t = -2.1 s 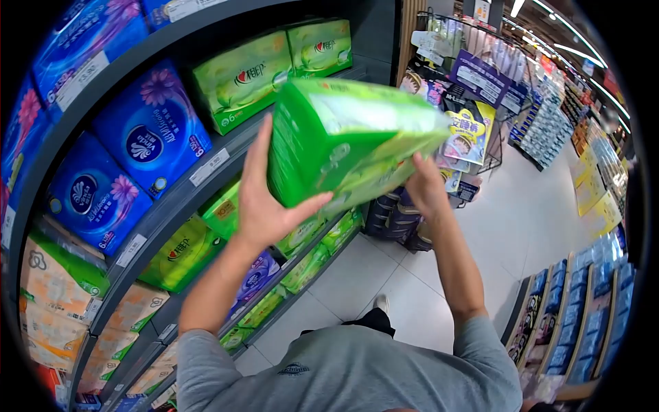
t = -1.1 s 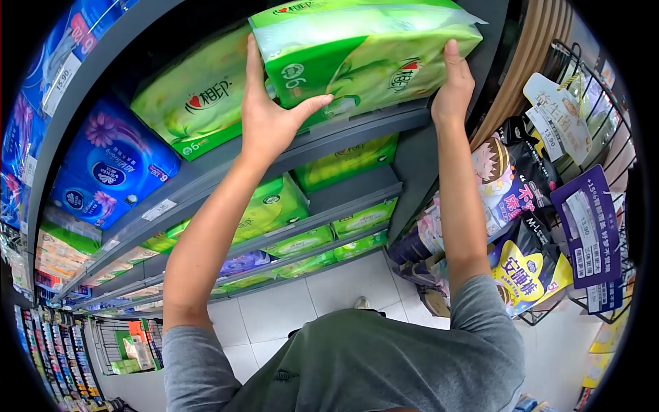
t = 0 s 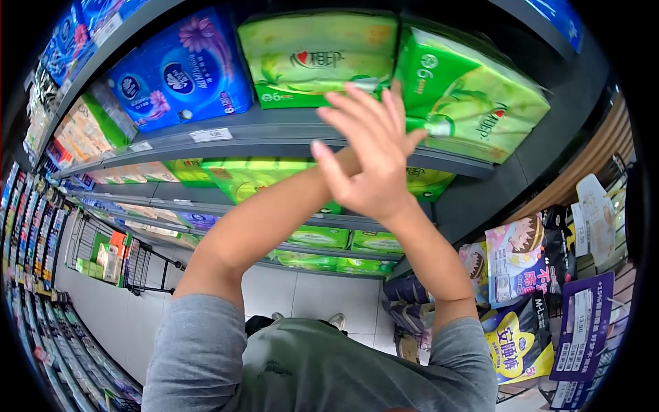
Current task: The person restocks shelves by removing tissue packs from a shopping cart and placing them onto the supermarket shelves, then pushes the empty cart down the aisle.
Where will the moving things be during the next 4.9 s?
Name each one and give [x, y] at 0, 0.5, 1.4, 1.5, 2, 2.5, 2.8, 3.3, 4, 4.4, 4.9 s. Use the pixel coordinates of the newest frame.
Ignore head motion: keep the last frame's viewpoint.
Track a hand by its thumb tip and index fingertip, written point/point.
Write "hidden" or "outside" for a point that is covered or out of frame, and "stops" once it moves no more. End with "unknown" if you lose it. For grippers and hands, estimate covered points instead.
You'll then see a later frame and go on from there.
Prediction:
green tissue multipack: [90, 269] [90, 269] [90, 269] [90, 269] [90, 269] [90, 269] [95, 268] [98, 267] [79, 241] [82, 245] [101, 224]
left hand: [411, 139]/[408, 94] [211, 323]/[206, 320] [141, 330]/[142, 331] [143, 340]/[144, 342] [122, 328]/[121, 329] [78, 274]/[78, 271] [81, 261]/[82, 262] [84, 256]/[89, 258] [62, 244]/[59, 232] [62, 249]/[53, 228] [76, 228]/[80, 202]
right hand: [325, 147]/[335, 110] [182, 178]/[183, 158] [240, 288]/[242, 285] [192, 268]/[195, 271] [113, 268]/[115, 269] [102, 267]/[104, 267] [85, 279]/[91, 276] [89, 264]/[98, 269] [84, 236]/[86, 237] [95, 243]/[95, 235] [102, 259]/[116, 242]

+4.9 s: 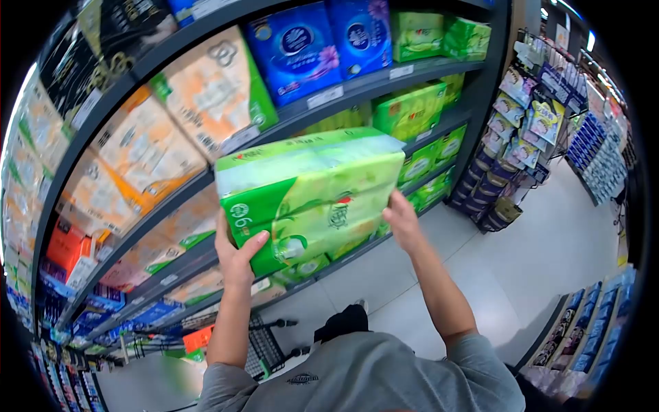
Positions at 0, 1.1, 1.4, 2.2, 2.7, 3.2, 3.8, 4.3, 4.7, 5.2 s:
green tissue multipack: [314, 201] [424, 30] [420, 39] [424, 42] [431, 41] [428, 40] [428, 40] [428, 40] [428, 40] hidden
left hand: [267, 235]/[239, 200] [424, 46]/[401, 24] [430, 49]/[410, 33] [429, 45]/[407, 34] [428, 14]/[415, 10] [418, 16]/[411, 17] [421, 93]/[411, 88] [420, 397]/[425, 399] [367, 391]/[368, 394] [264, 391]/[264, 393]
right hand: [389, 204]/[377, 186] [460, 29]/[458, 22] [455, 39]/[453, 32] [459, 39]/[469, 30] [466, 31]/[469, 19] [446, 28]/[448, 20] [415, 52]/[415, 51] [383, 246]/[383, 244] [384, 248]/[381, 247] [244, 338]/[256, 338]

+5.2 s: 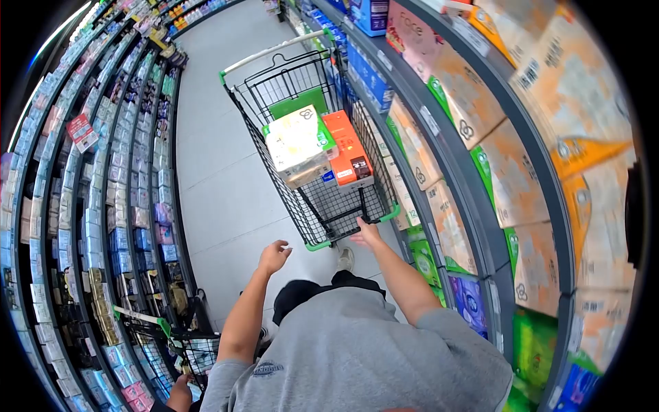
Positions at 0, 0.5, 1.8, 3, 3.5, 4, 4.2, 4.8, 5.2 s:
wire shopping cart with green trim: [314, 149] [308, 133] [279, 79] [268, 72] stops
beige and green tissue multipack: [298, 139] [298, 139] [298, 139] [266, 85] [265, 81] [271, 33] [272, 11] [277, 2] outside
left hand: [290, 251]/[286, 246] [264, 261]/[259, 261] [275, 124]/[273, 123] [251, 71]/[249, 76] [250, 67]/[249, 73] [248, 21]/[251, 23] [229, 0]/outside [254, 89]/[268, 79] [297, 52]/[306, 33]
right hand: [358, 218]/[357, 227] [359, 203]/[357, 206] [327, 131]/[331, 136] [269, 77]/[274, 86] [266, 74]/[271, 82] [283, 30]/[290, 38] [292, 20]/[298, 23] [269, 48]/[298, 34] [278, 35]/outside

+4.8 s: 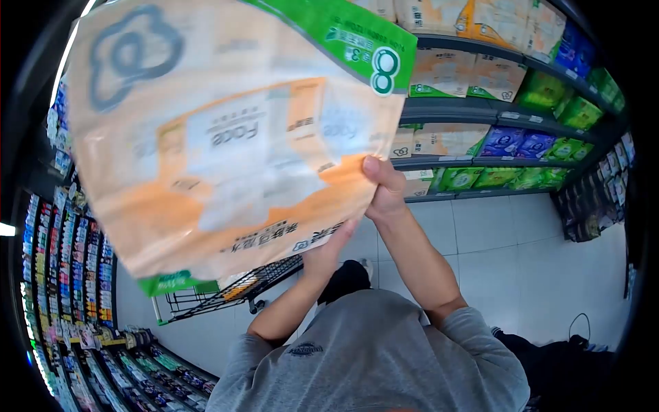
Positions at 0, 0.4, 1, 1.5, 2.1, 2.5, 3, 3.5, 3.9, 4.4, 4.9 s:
beige and green tissue multipack: [237, 144] [279, 76] [527, 50] [494, 124] [444, 88] [448, 86] [452, 83] stops
left hand: [353, 225]/[341, 207] [326, 161]/[313, 137] [470, 35]/outside [479, 112]/[463, 83] [419, 94]/[413, 90] [439, 78]/[420, 77] [433, 67]/[420, 78] [400, 215]/[397, 224] [377, 357]/[380, 359] [325, 306]/[322, 308] [306, 352]/[309, 354]
right hand: [364, 158]/[338, 132] [442, 108]/[491, 33] [581, 126]/[568, 94] [513, 138]/[503, 137] [482, 83]/[470, 88] [479, 89]/[470, 93] [485, 80]/[475, 83] [473, 158]/[474, 166] [445, 206]/[453, 209] [325, 240]/[328, 240] [271, 232]/[274, 233]

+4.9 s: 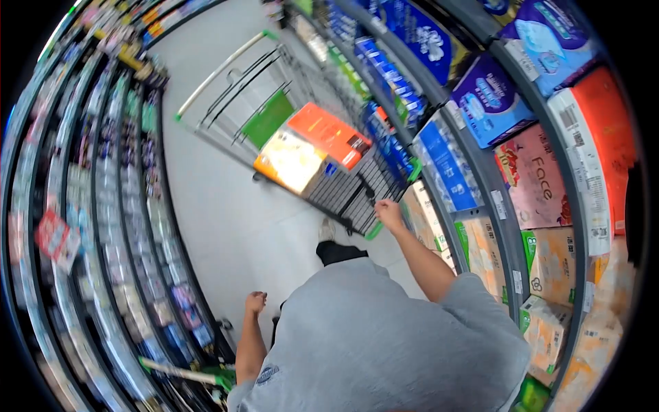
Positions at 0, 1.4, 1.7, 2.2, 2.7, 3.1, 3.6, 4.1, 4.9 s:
bright orange tissue pack: [329, 135] [334, 129] [336, 128] [348, 126] [387, 68] [580, 164] [615, 173] [613, 162] [615, 178]
left hand: [266, 294]/[264, 296] [305, 108]/[304, 104] [316, 108]/[317, 106] [317, 99]/[318, 100] [319, 9]/[333, 10] [528, 74]/[512, 32] [608, 114]/[602, 99] [595, 114]/[590, 91] [422, 120]/[425, 111]
right hand: [375, 205]/[375, 206] [349, 150]/[360, 162] [348, 147]/[354, 154] [366, 146]/[365, 160] [409, 132]/[425, 128] [589, 254]/[608, 248] [617, 244]/[622, 247] [618, 236]/[622, 244] [508, 219]/[505, 215]

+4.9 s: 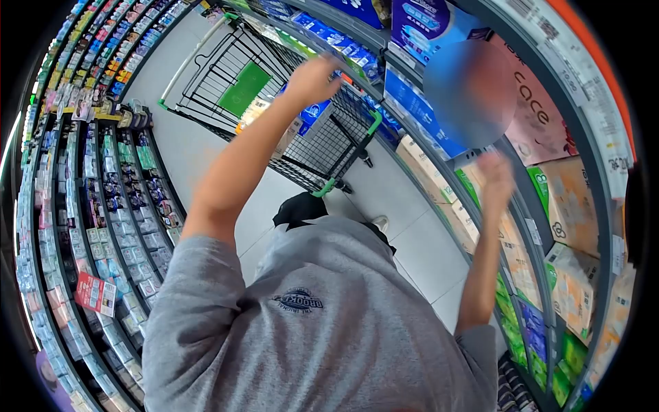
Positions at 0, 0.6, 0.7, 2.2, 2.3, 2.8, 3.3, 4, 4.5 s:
wire shopping cart with green trim: [276, 111] [246, 106] [246, 106] [286, 112] stops
beige and orange tissue multipack: [257, 118] [257, 118] [257, 118] [262, 82] [254, 66] [265, 17] [601, 333] hidden hidden
left hand: [341, 79]/[342, 67] [270, 161]/[260, 162] [268, 162]/[261, 163] [225, 66]/[223, 59] [207, 58]/[207, 42] [195, 36]/outside [403, 303]/[445, 149] unknown
right hand: [490, 162]/[487, 157] [326, 149]/[334, 145] [307, 130]/[314, 131] [282, 96]/[288, 99] [290, 85]/[290, 88] [348, 9]/[348, 15] outside/[561, 350] unknown

